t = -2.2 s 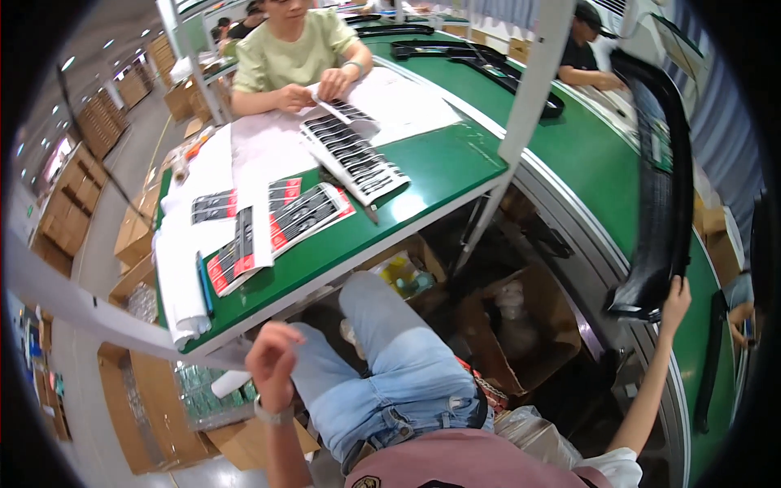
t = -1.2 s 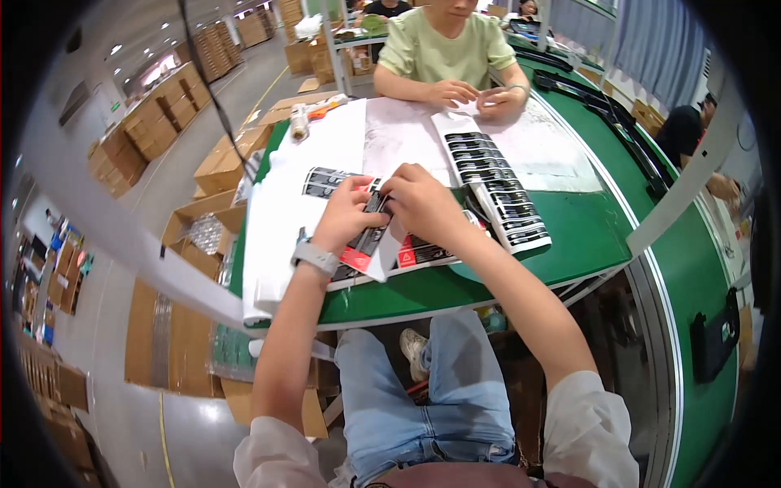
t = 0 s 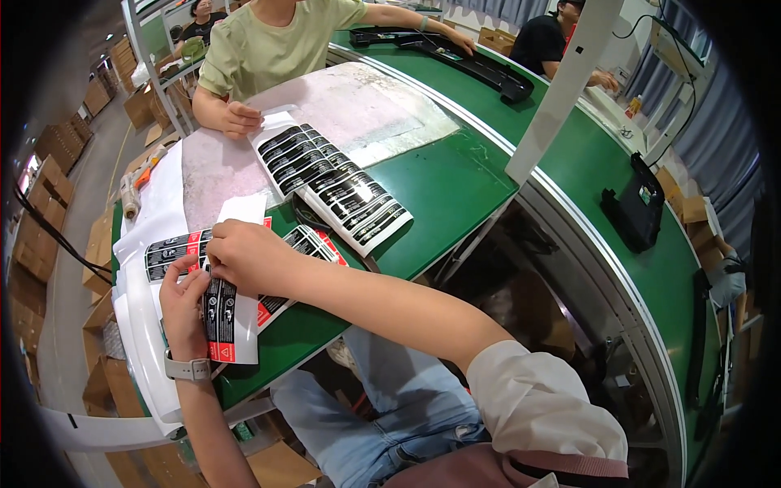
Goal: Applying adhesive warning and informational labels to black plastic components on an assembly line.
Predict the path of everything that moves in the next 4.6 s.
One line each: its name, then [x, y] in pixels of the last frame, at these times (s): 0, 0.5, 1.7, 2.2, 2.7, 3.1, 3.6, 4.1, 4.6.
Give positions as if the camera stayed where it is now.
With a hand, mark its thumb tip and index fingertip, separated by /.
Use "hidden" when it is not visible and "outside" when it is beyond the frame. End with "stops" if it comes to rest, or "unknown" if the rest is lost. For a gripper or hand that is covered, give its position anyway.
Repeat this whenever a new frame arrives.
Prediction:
white label backing strip: [238, 290] [237, 293] [225, 295] [221, 290] [220, 288] [218, 290] [218, 288] [226, 277] [242, 270]
black and red warning label: [226, 317] [223, 320] [225, 316] [226, 314] [225, 315] [221, 318] [222, 316] [363, 280] [709, 302]
left hand: [204, 277]/[195, 257] [200, 274]/[192, 257] [210, 271]/[201, 254] [205, 270]/[198, 255] [205, 269]/[199, 256] [203, 271]/[198, 258] [204, 268]/[198, 256] [200, 276]/[195, 263] [169, 283]/[168, 268]
right hand: [217, 272]/[221, 264] [216, 278]/[222, 268] [235, 271]/[227, 258] [234, 271]/[227, 258] [232, 273]/[225, 258] [233, 269]/[227, 259] [231, 268]/[225, 262] [432, 240]/[437, 229] [672, 329]/[701, 307]

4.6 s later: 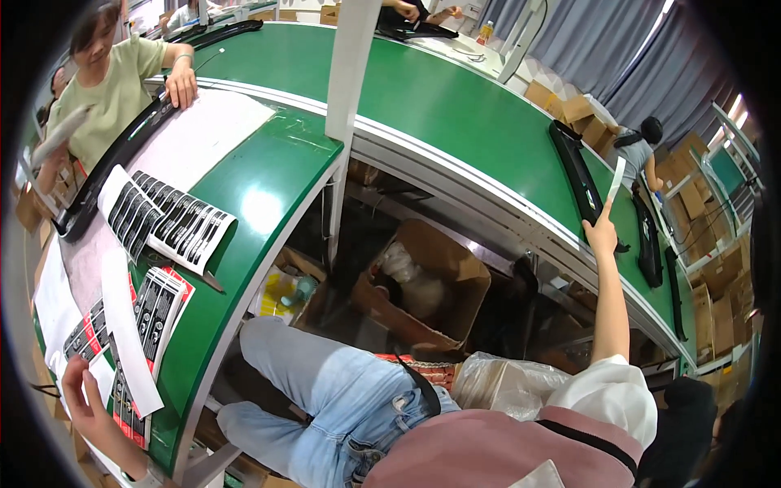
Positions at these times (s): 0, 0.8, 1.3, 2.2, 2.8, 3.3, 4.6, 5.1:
long black plastic panel: [582, 183] [499, 262] [347, 429] [272, 459] [291, 439] [297, 440] stops
black and red warning label: [616, 181] [331, 342] [354, 433] [263, 456] [286, 473] stops
left hand: [82, 371]/[77, 358] [425, 307]/[407, 243] outside/[269, 463] outside/[260, 487] outside outside outside outside
right hand: [585, 219]/[609, 188] [451, 380]/[428, 339] [381, 379]/[363, 419] [279, 431]/[279, 429] [293, 439]/[296, 434] [299, 443]/[299, 438] [298, 445]/[297, 441] [307, 455]/[277, 448]

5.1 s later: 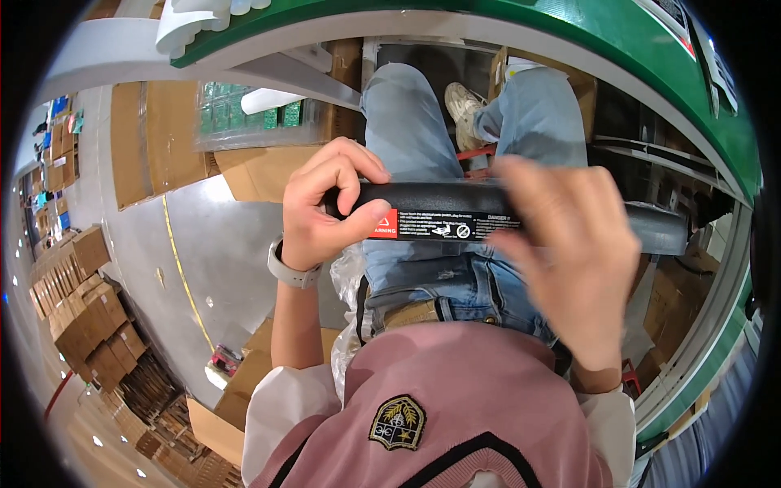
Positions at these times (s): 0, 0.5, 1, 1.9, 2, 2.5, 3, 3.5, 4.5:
long black plastic panel: [500, 215] [548, 196] hidden hidden hidden hidden hidden hidden hidden
black and red warning label: [442, 226] [431, 197] hidden hidden hidden hidden hidden hidden hidden
left hand: [385, 206]/[337, 208] [357, 175]/[319, 183] [375, 104]/[360, 110] unknown
right hand: [494, 241]/[506, 200] [647, 217]/[652, 190] [699, 369]/[706, 369] unknown

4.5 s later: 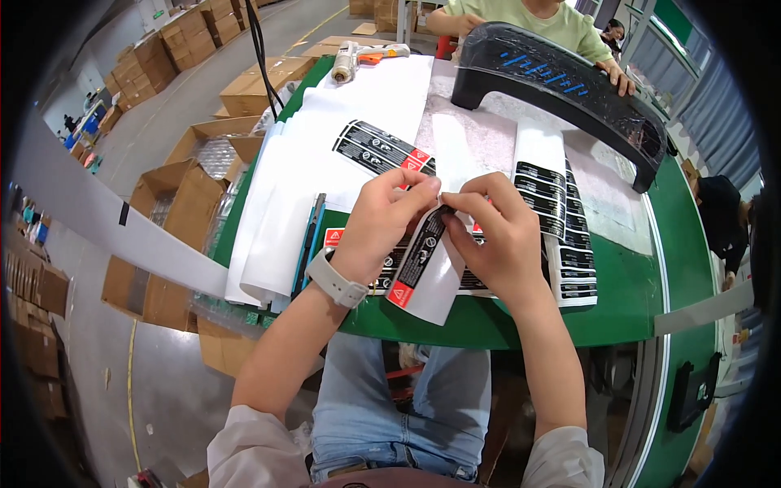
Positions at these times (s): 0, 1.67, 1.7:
black and red warning label: [419, 255] [415, 182] [438, 196]
left hand: [437, 186]/[438, 187] [305, 218]/[310, 201] [291, 221]/[296, 207]
right hand: [455, 219]/[455, 199] [505, 208]/[507, 201] [515, 229]/[517, 220]

